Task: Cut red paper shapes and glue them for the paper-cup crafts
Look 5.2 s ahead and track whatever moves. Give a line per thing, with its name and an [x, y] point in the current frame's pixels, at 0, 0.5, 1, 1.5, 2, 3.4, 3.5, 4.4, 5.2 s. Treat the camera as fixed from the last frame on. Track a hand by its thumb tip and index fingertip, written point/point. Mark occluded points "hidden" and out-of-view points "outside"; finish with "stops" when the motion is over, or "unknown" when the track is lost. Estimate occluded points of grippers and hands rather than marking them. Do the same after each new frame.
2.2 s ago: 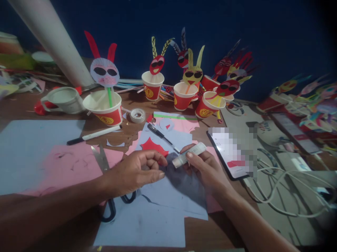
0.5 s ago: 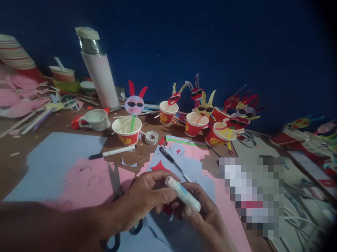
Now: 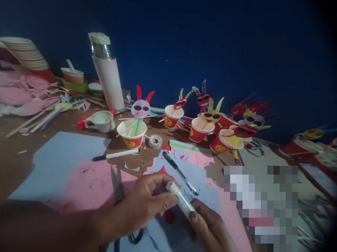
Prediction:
white glue stick: [182, 201] [182, 200] [184, 201] [185, 199] [185, 199] [182, 203] [182, 201] [221, 164] [217, 170]
left hand: [183, 197]/[177, 195] [184, 196]/[179, 191] [183, 196]/[181, 191] [181, 192]/[180, 189] [180, 192]/[179, 187] [171, 182]/[178, 179] [171, 181]/[178, 178] [150, 164]/[155, 168] [138, 166]/[141, 170]

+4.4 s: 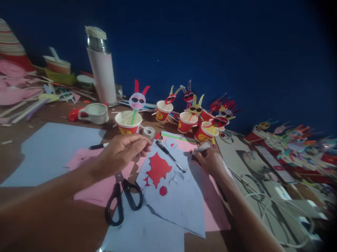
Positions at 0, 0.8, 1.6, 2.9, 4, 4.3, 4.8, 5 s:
small red paper circle: [163, 190] [163, 190] [162, 196] [148, 159] [145, 158] [144, 160] stops
left hand: [150, 141]/[153, 147] [138, 147]/[139, 152] [139, 151]/[141, 158] [142, 160]/[138, 165] [142, 156]/[139, 159] [138, 160]/[137, 162] [118, 129]/[121, 133] [100, 118]/[105, 115]
right hand: [196, 151]/[200, 155] [170, 188]/[165, 187] [169, 198]/[165, 197] [152, 158]/[152, 163] [141, 161]/[147, 168] [147, 154]/[150, 161] [147, 157]/[150, 163] [144, 157]/[148, 162]

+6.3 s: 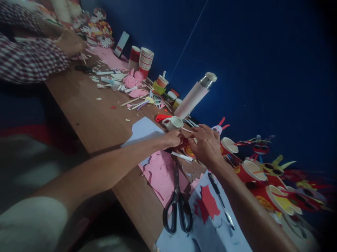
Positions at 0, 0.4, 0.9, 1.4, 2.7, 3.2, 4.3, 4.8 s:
paper cup with pink bunny face: [191, 148] [189, 149] [188, 149] [189, 149] [202, 147] [205, 147] stops
right hand: [191, 138]/[187, 136] [191, 141]/[188, 138] [191, 140]/[189, 141] [191, 141]/[189, 139] [204, 161]/[202, 153] [207, 157]/[203, 152] stops

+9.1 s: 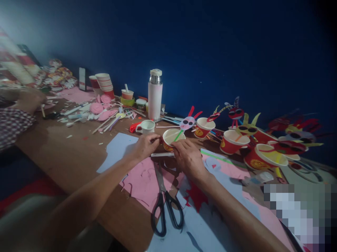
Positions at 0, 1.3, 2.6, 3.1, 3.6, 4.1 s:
left hand: [159, 140]/[163, 139] [155, 137]/[162, 135] [161, 141]/[164, 140] [156, 139]/[162, 137] [155, 137]/[160, 135] [155, 137]/[159, 134]

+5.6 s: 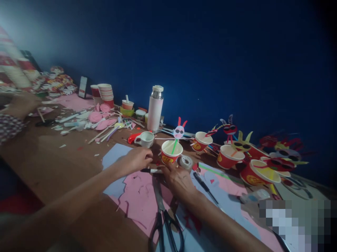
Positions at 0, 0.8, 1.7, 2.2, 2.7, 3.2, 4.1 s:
small red paper circle: hidden hidden [196, 199] [191, 194] [195, 206] [200, 213] [200, 227]
left hand: [150, 159]/[152, 162] [159, 164]/[157, 164] [196, 199]/[194, 199] [191, 196]/[189, 194] [194, 205]/[196, 205] [202, 221]/[203, 213] [199, 222]/[196, 221]
right hand: [166, 173]/[163, 171] [200, 189]/[194, 182] [202, 227]/[202, 226] [202, 222]/[196, 225] [212, 223]/[206, 220] [207, 222]/[206, 230] [215, 231]/[208, 233]

